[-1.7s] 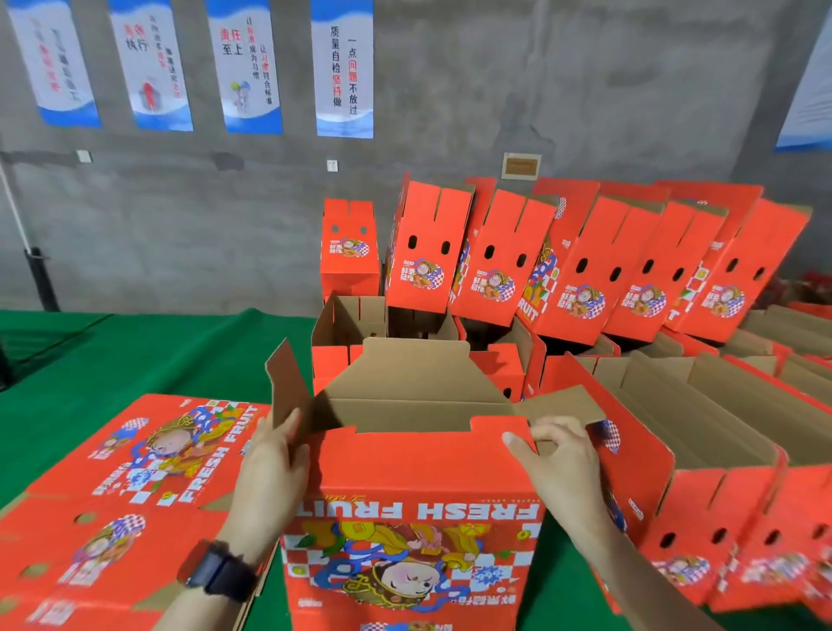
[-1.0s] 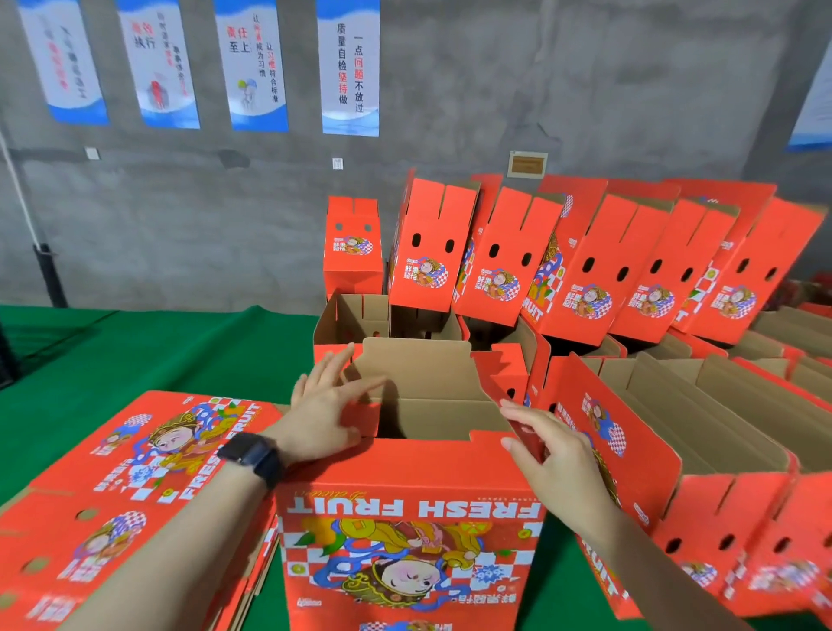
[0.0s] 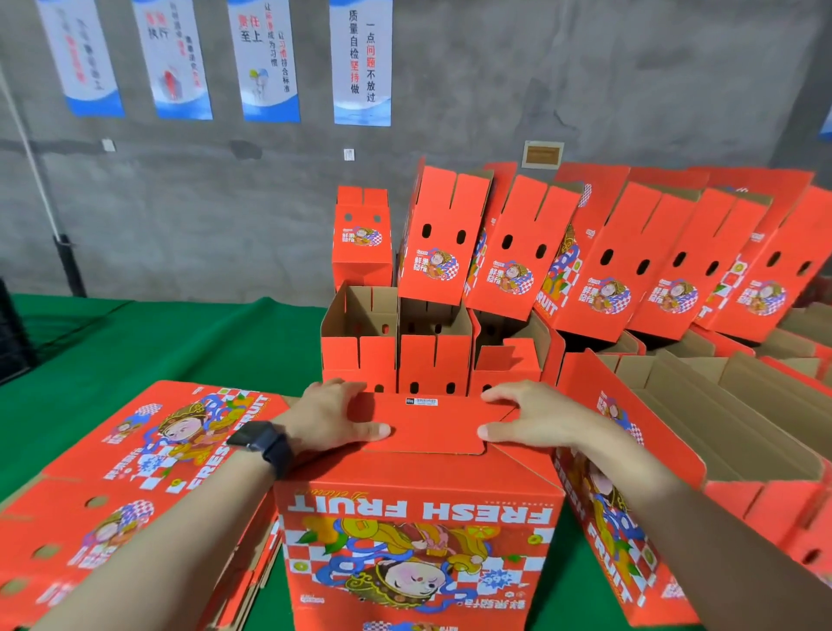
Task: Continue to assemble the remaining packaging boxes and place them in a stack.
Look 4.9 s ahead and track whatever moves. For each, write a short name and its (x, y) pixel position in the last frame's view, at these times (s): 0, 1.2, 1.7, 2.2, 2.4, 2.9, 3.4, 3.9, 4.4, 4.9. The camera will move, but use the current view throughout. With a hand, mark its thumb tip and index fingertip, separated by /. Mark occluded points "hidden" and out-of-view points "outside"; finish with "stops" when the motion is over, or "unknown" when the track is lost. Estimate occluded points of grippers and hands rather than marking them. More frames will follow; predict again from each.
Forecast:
red cardboard fruit box: (419, 507) (417, 490) (412, 473) (418, 438) (427, 421) (431, 238) (368, 225) (384, 218) (392, 224) (377, 243)
left hand: (390, 428)/(364, 376) (318, 369)/(331, 402) (312, 425)/(318, 433) (320, 473)/(324, 455) (325, 422)/(314, 418) (389, 365)/(356, 316) (322, 297)/(318, 284) (354, 308)/(326, 260) (370, 329)/(336, 272) (346, 301)/(331, 272)
right hand: (475, 430)/(478, 394) (517, 455)/(520, 478) (534, 444)/(525, 399) (512, 524)/(508, 440) (517, 518)/(516, 439) (438, 318)/(437, 281) (366, 274)/(345, 240) (375, 263)/(354, 225) (392, 273)/(375, 242) (370, 305)/(348, 265)

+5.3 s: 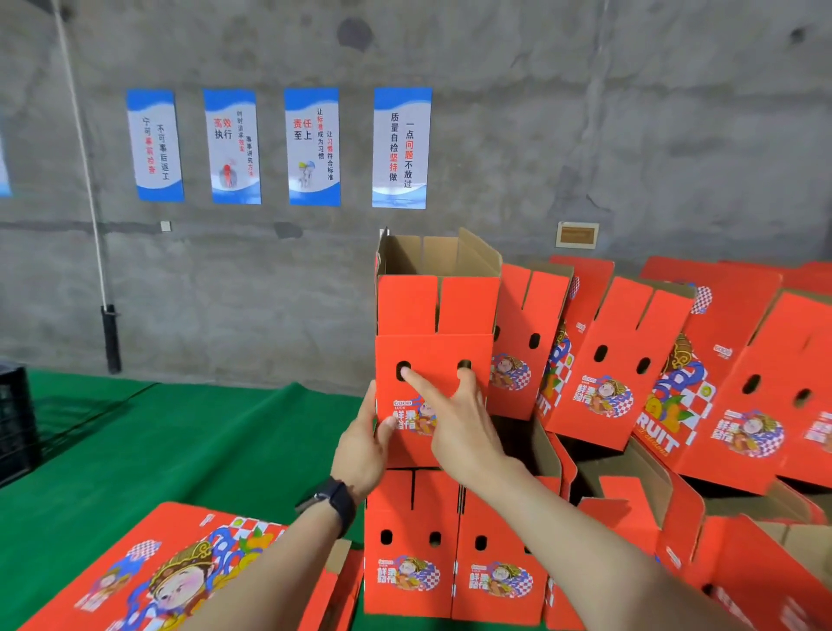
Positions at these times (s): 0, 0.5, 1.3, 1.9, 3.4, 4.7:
red cardboard fruit box: (435, 351) (428, 342) (434, 327) (411, 331) (381, 331) (423, 368)
left hand: (393, 416)/(382, 375) (398, 409)/(348, 366) (393, 376)/(381, 327) (392, 378)/(388, 357) (358, 370)/(348, 349) (377, 362)/(356, 344)
right hand: (442, 418)/(404, 362) (460, 428)/(416, 373) (457, 415)/(425, 356) (445, 410)/(424, 372) (426, 410)/(395, 380) (395, 424)/(402, 368)

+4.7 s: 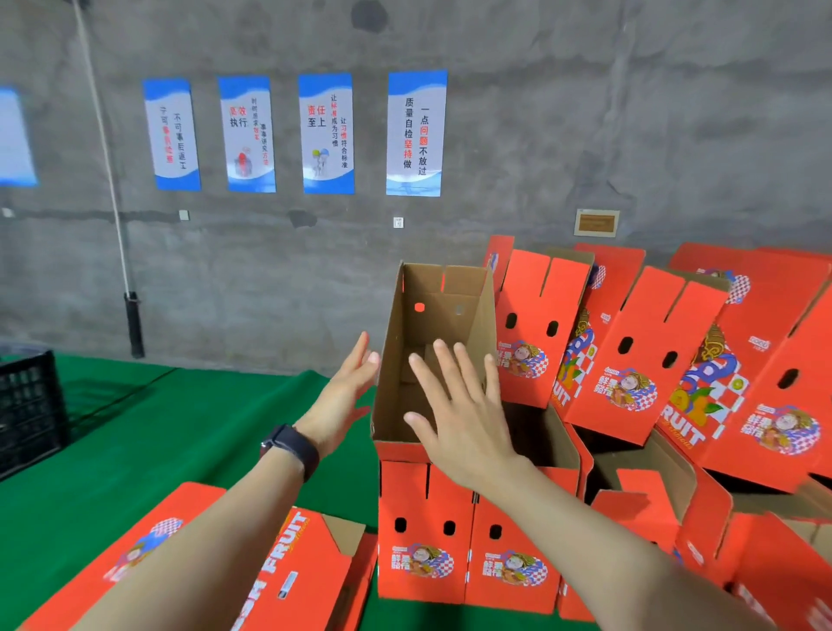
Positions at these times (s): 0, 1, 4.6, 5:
red cardboard fruit box: (182, 553) outside outside outside
left hand: (390, 351)/(369, 332) outside unknown
right hand: (408, 414)/(415, 357) outside/(250, 626) outside outside

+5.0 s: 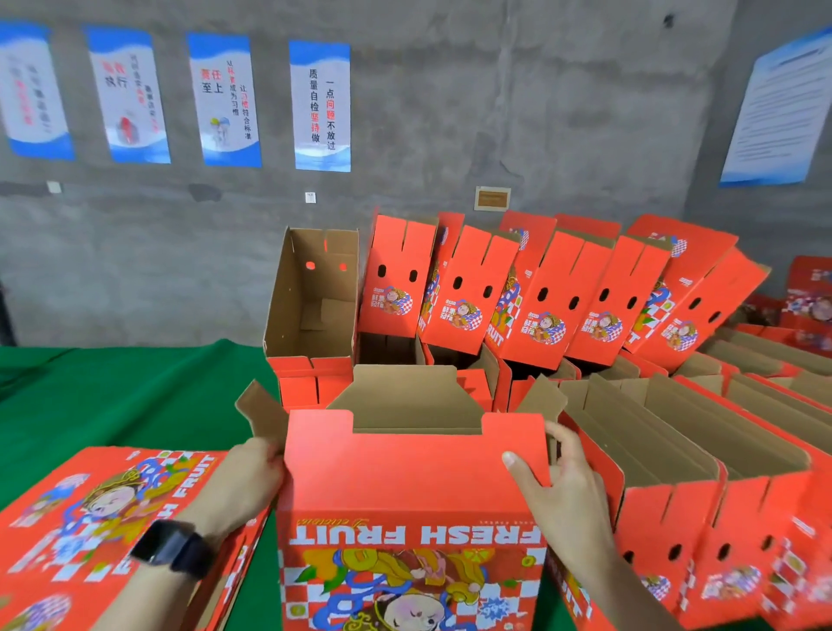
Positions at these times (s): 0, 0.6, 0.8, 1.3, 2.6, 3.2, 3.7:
red cardboard fruit box: (411, 520) (407, 527) (405, 532) (403, 532) (410, 534) (406, 544) (401, 539)
left hand: (273, 455)/(293, 456) (314, 489)/(299, 447) (311, 486)/(314, 402) (323, 484)/(350, 423) (364, 433)/(363, 385) (367, 473)/(358, 447) (374, 472)/(364, 425)
right hand: (507, 456)/(533, 428) (500, 482)/(494, 468) (497, 481)/(502, 414) (491, 485)/(505, 416) (489, 447)/(478, 462) (455, 467)/(453, 428) (453, 473)/(452, 435)

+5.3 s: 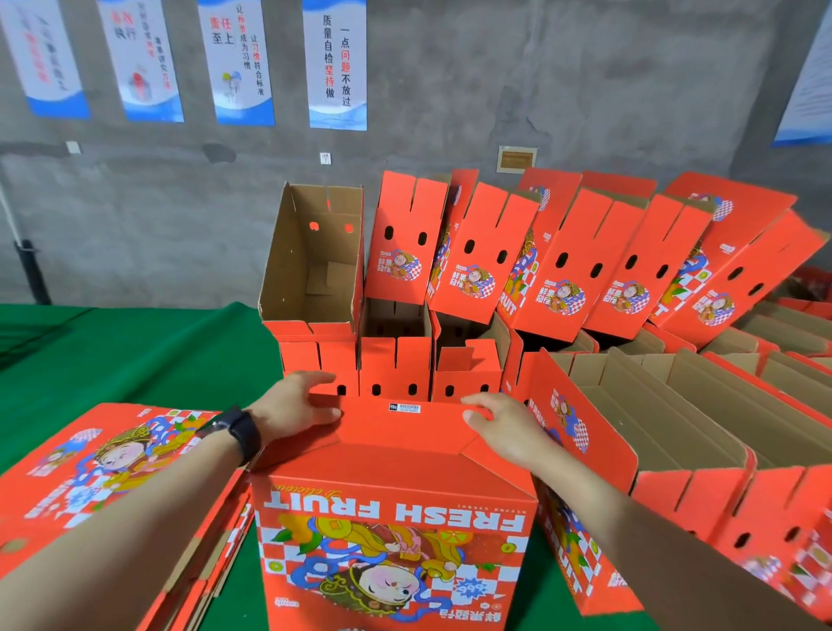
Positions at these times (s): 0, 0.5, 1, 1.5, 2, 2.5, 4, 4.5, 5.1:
red cardboard fruit box: (394, 507) (390, 534) (378, 547) (423, 499) (503, 430) (814, 249) outside outside (737, 274)
left hand: (339, 411)/(333, 375) (316, 400)/(284, 447) (254, 469)/(265, 471) (356, 513)/(334, 490) (462, 458)/(448, 416) (650, 388)/(649, 320) (679, 403)/(668, 350) (593, 388)/(581, 338) (475, 373)/(473, 337)

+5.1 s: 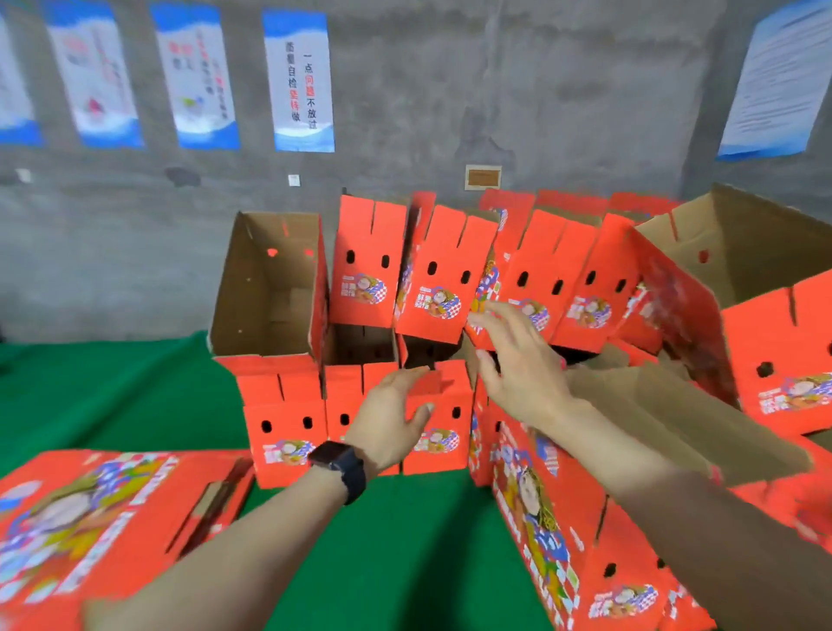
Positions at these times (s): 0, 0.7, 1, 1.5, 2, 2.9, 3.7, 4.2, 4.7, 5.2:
red cardboard fruit box: (104, 527) outside outside outside outside (276, 490) (339, 506) (291, 527) (278, 545) (301, 538)
left hand: (429, 404)/(427, 366) outside/(36, 591) outside/(67, 609) (29, 575)/(48, 522) outside (264, 392)/(266, 392) (265, 462)/(247, 407) (225, 458)/(233, 424) (205, 454)/(238, 468) (200, 405)/(249, 443)
right hand: (488, 357)/(477, 322) (103, 617)/(125, 576) (108, 630)/(163, 563) (3, 583)/(86, 521) (126, 544)/(82, 506) (338, 319)/(380, 375) (417, 410)/(405, 415) (417, 418)/(410, 418) (427, 427)/(434, 481) (463, 396)/(485, 453)

